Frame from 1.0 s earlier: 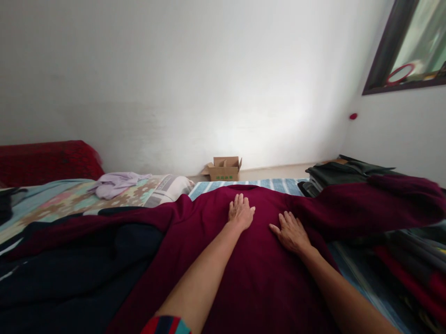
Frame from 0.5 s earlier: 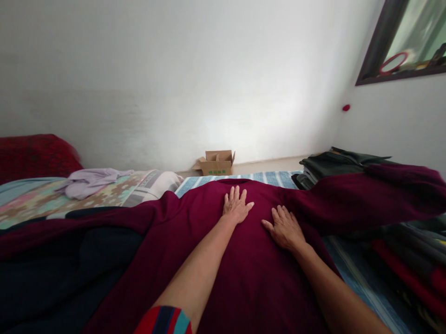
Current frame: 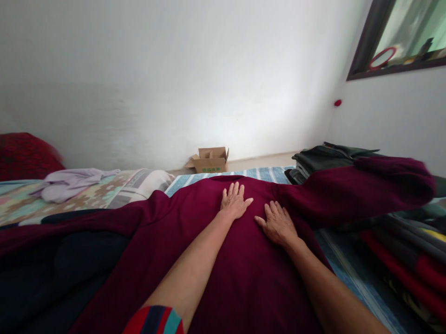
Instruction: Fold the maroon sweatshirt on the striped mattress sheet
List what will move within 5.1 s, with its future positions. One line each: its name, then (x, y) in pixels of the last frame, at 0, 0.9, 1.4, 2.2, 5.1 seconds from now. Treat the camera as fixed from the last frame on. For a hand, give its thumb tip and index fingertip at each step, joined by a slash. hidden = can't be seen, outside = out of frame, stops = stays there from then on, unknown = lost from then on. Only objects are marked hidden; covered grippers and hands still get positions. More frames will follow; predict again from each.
maroon sweatshirt: (226, 249) (224, 243) (221, 243) (213, 254) (241, 280)
left hand: (252, 198)/(243, 186) (268, 196)/(266, 190) (265, 198)/(264, 193) (269, 259)/(253, 232) (267, 145)/(274, 151)
right hand: (256, 217)/(265, 205) (256, 215)/(266, 203) (257, 215)/(266, 203) (264, 231)/(272, 215) (339, 310)/(333, 305)

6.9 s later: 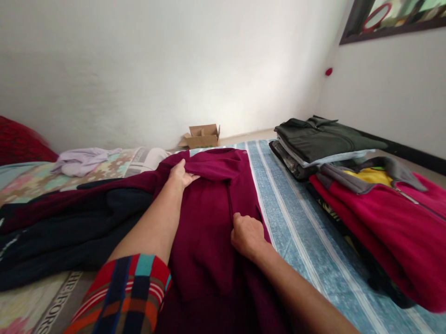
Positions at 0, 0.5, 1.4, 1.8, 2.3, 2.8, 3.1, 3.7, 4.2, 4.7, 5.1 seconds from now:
maroon sweatshirt: (209, 227) (207, 227) (201, 233) (201, 236) (198, 242) (195, 248) (197, 242) (198, 242) (194, 241) (195, 240) (195, 237)
left hand: (184, 160)/(192, 158) (192, 161)/(195, 158) (236, 261)/(240, 266) (237, 263)/(242, 264) (262, 283)/(267, 259) unknown
right hand: (239, 228)/(237, 223) (238, 227)/(236, 222) outside/(256, 280) (286, 310)/(275, 271) (283, 297)/(277, 263) (263, 313)/(257, 278) (257, 314)/(252, 278) (246, 316)/(245, 278) (238, 327)/(243, 282) outside/(246, 292) outside/(234, 305)

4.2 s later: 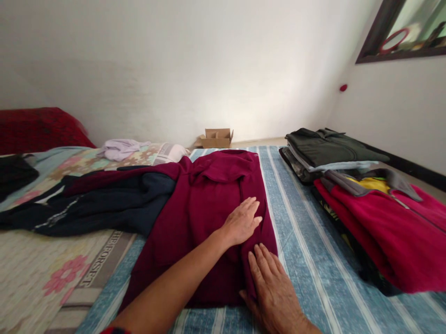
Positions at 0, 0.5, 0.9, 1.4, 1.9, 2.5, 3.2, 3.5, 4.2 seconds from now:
maroon sweatshirt: (210, 218) (211, 217) (211, 216) (211, 207) (211, 200) (219, 193) (219, 188) (218, 189) (224, 188)
left hand: (260, 219)/(260, 204) (265, 217)/(260, 202) (276, 220)/(269, 202) (273, 221)/(266, 202) (271, 222)/(270, 204) (228, 167)/(230, 164) (222, 156)/(224, 157) (221, 165)/(221, 165) unknown
right hand: (241, 288)/(248, 255) (242, 318)/(251, 258) (241, 306)/(239, 271) (232, 271)/(246, 269) (253, 188)/(252, 195) (247, 175)/(246, 172) (243, 174)/(243, 168) stops

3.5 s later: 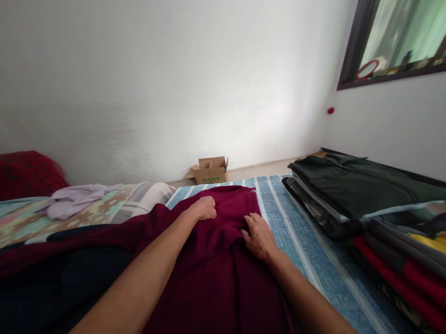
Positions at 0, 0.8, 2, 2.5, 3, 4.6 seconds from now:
maroon sweatshirt: (208, 258) (217, 255) (209, 253) (202, 262) (196, 263) (208, 250)

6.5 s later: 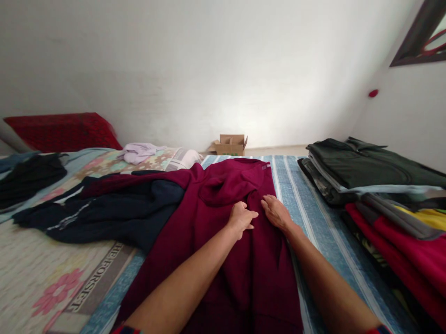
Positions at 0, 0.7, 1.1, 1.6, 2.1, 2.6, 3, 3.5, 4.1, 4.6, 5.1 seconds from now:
maroon sweatshirt: (213, 227) (214, 230) (211, 233) (221, 235) (221, 224) (220, 221) (220, 221) (218, 221) (215, 215) stops
left hand: (256, 214)/(252, 208) (256, 231)/(249, 220) (254, 237)/(245, 216) (228, 209)/(224, 209) (214, 188)/(213, 182) (200, 167)/(200, 167) (196, 179)/(196, 176) (183, 191)/(174, 187) (242, 191)/(245, 192) (246, 195)/(246, 199) (251, 203)/(252, 204)
right hand: (263, 201)/(260, 201) (259, 205)/(261, 206) (254, 218)/(256, 213) (248, 214)/(254, 205) (245, 210)/(254, 199) (245, 210)/(254, 197) (247, 208)/(252, 190) (249, 206)/(252, 190) (251, 205)/(256, 189) (253, 203)/(256, 190) (256, 200)/(251, 195)

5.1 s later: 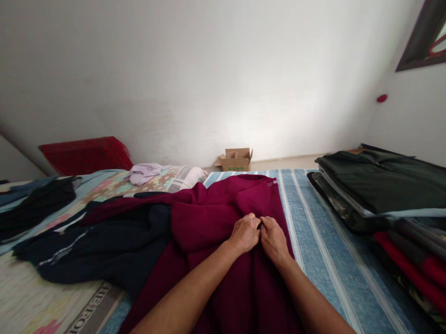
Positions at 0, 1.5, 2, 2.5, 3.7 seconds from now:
maroon sweatshirt: (217, 246) (220, 256) (219, 259) stops
left hand: (258, 229)/(260, 229) (196, 214)/(191, 217) (191, 215)/(183, 216) (173, 233)/(178, 225) (187, 202)/(180, 209)
right hand: (264, 224)/(258, 218) (261, 234)/(257, 220) stops

